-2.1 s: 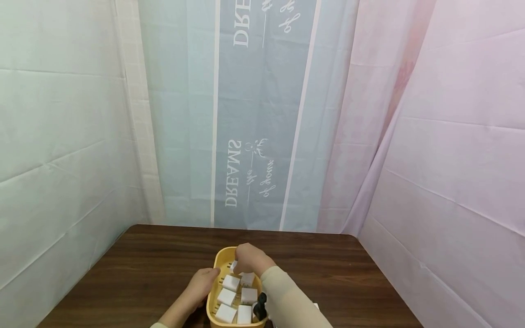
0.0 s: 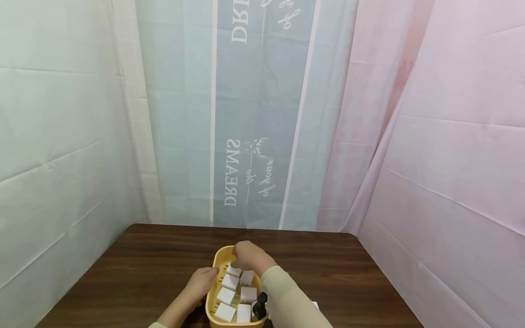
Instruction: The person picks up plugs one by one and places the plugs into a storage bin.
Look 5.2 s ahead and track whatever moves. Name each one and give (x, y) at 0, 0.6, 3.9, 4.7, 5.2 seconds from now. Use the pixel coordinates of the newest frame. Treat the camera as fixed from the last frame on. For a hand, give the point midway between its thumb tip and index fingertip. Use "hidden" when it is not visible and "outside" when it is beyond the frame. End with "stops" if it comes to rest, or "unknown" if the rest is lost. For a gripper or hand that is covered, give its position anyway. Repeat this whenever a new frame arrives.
right hand: (236, 266) (244, 261) (296, 306) (297, 303) (295, 298)

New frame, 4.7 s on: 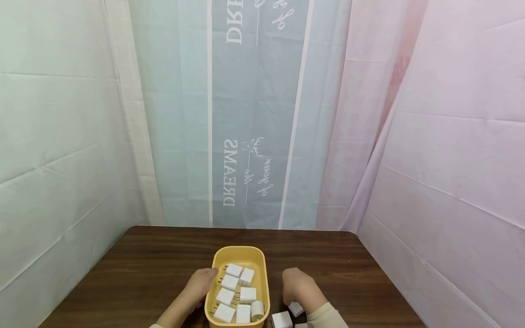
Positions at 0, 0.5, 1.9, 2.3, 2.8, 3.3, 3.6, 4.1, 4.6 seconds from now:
white plug adapter: (295, 308) (293, 303) (278, 290) (264, 292) (246, 297) hidden hidden hidden hidden
right hand: (295, 301) (293, 296) (280, 281) (266, 283) (252, 293) (242, 305) (241, 308) (239, 311) (239, 312)

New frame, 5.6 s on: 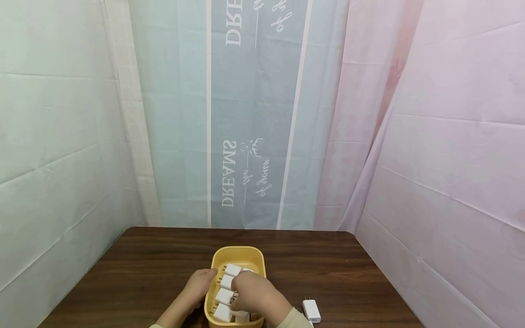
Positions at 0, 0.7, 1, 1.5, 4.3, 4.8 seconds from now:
white plug adapter: (278, 320) (278, 320) (278, 320) (278, 320) (277, 316) (281, 305)
right hand: (237, 310) (247, 305) (251, 300) (263, 303) (283, 323) (286, 310)

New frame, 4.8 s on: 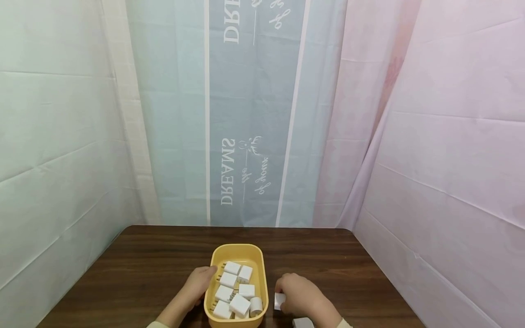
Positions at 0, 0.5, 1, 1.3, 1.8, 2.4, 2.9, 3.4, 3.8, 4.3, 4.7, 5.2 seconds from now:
white plug adapter: (280, 302) (278, 286) (270, 275) (261, 268) (251, 264) (244, 259) (240, 256) (239, 259) hidden hidden hidden hidden
right hand: (285, 306) (283, 292) (276, 282) (267, 275) (258, 270) (250, 265) (248, 260) (246, 257) (245, 256) (242, 259) stops

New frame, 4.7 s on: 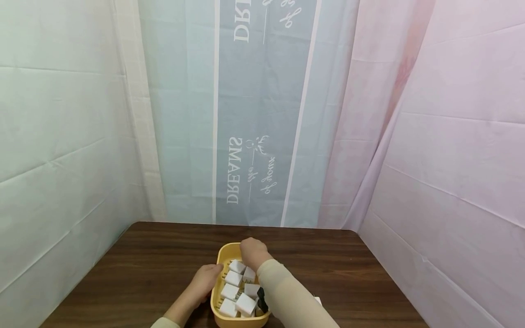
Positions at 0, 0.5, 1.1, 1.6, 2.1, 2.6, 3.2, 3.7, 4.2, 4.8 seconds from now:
right hand: (249, 260) (250, 261) (250, 261) (252, 261) (253, 260) (253, 263) (259, 263) (261, 266) (272, 279) (284, 285)

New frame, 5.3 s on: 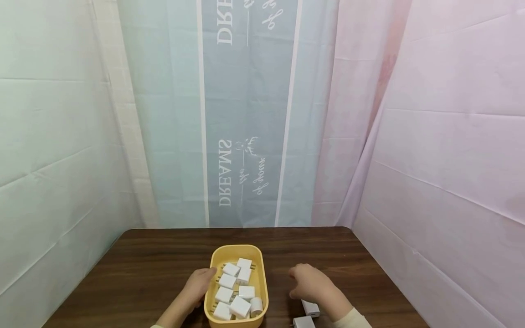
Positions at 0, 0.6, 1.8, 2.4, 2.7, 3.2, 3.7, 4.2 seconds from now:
white plug adapter: (310, 308) (310, 308) (307, 306) (304, 302) (300, 299) (292, 292) (287, 286) (281, 278)
right hand: (294, 290) (308, 297) (312, 309) (308, 301) (307, 301) (296, 295) (290, 287) (285, 280)

